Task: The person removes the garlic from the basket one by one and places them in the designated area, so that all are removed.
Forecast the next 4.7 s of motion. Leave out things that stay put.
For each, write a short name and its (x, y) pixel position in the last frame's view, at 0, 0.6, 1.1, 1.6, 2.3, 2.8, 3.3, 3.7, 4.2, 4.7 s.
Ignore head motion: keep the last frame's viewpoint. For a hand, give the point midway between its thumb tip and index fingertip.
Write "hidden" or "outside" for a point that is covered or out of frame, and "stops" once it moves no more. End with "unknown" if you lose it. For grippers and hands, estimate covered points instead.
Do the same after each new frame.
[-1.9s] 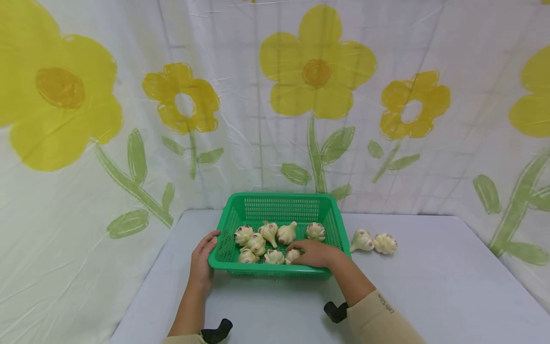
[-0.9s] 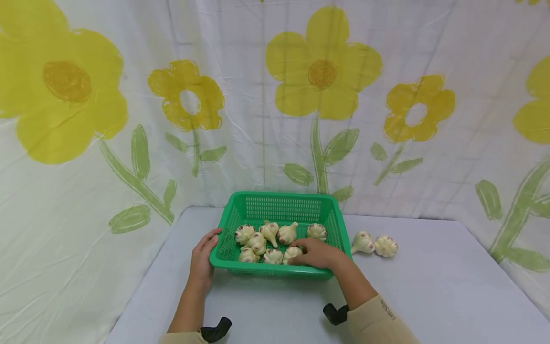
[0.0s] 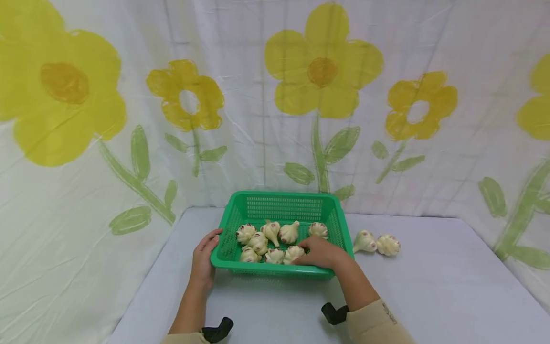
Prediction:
white garlic bulb with purple marks: (294, 255) (293, 254) (293, 253) (294, 248) (303, 223) (310, 219) (340, 214) (373, 212) (397, 217) (405, 224)
right hand: (292, 262) (290, 261) (288, 257) (288, 247) (298, 227) (306, 221) (337, 214) (369, 211) (393, 216) (402, 222)

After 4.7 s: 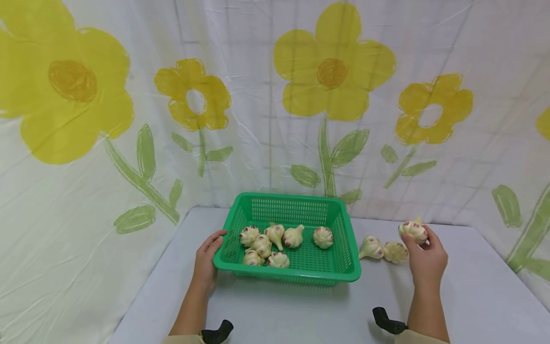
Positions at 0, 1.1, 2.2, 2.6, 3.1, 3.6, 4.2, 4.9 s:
white garlic bulb with purple marks: (413, 231) (417, 242) (426, 253) (424, 255) stops
right hand: (411, 229) (416, 238) (427, 249) (421, 252) (421, 252) (423, 251) stops

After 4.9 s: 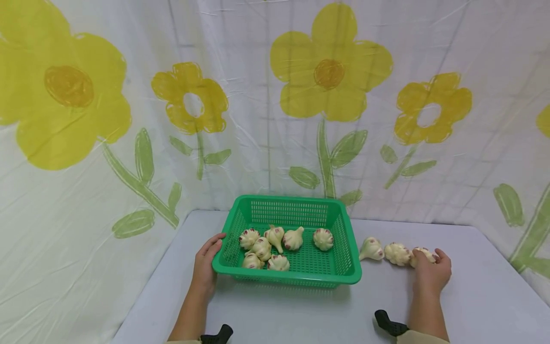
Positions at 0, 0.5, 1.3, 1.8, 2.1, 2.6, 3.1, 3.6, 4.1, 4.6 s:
right hand: (425, 249) (429, 239) (402, 224) (377, 216) (360, 216) (334, 223) (315, 236) (308, 250) (301, 256) (304, 253)

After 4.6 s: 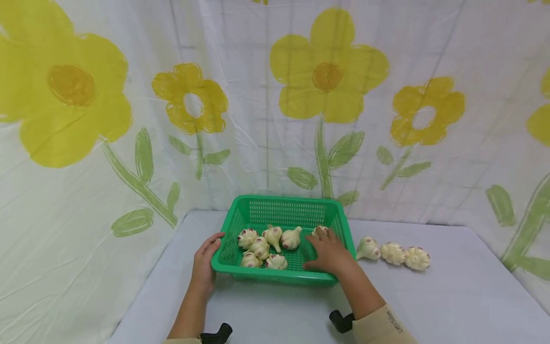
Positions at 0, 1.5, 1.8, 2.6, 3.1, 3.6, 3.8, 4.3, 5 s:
white garlic bulb with purple marks: (321, 234) (316, 235) (312, 237) (308, 259) (304, 264) (303, 262) (303, 258) (311, 235) (326, 226)
right hand: (301, 252) (302, 240) (303, 238) (302, 257) (298, 266) (296, 263) (296, 259) (301, 233) (320, 223)

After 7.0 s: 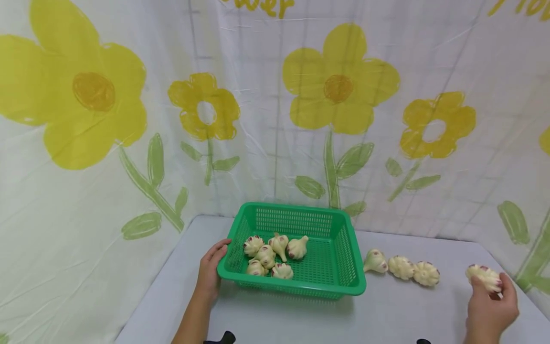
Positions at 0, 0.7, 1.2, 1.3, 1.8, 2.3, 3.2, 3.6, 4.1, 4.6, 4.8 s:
white garlic bulb with purple marks: (484, 278) (464, 284) (454, 282) (454, 282) (454, 283) (451, 282) stops
right hand: (485, 275) (464, 278) (454, 276) (453, 275) (450, 276) (446, 274) (446, 272) (446, 272) (446, 272) (451, 270) (452, 261)

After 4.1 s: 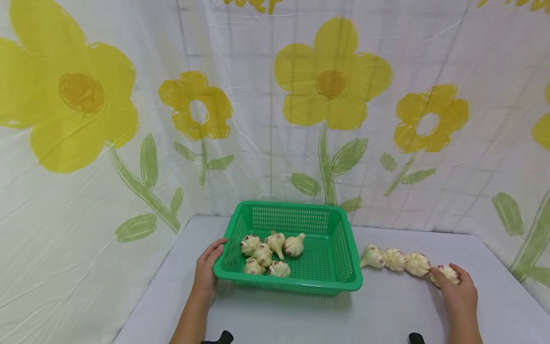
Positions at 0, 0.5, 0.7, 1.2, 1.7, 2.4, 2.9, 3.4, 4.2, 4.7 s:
right hand: (443, 266) (448, 263) (448, 255) (421, 238) (368, 239) (322, 261) (320, 263) (296, 257) (256, 262) (253, 259)

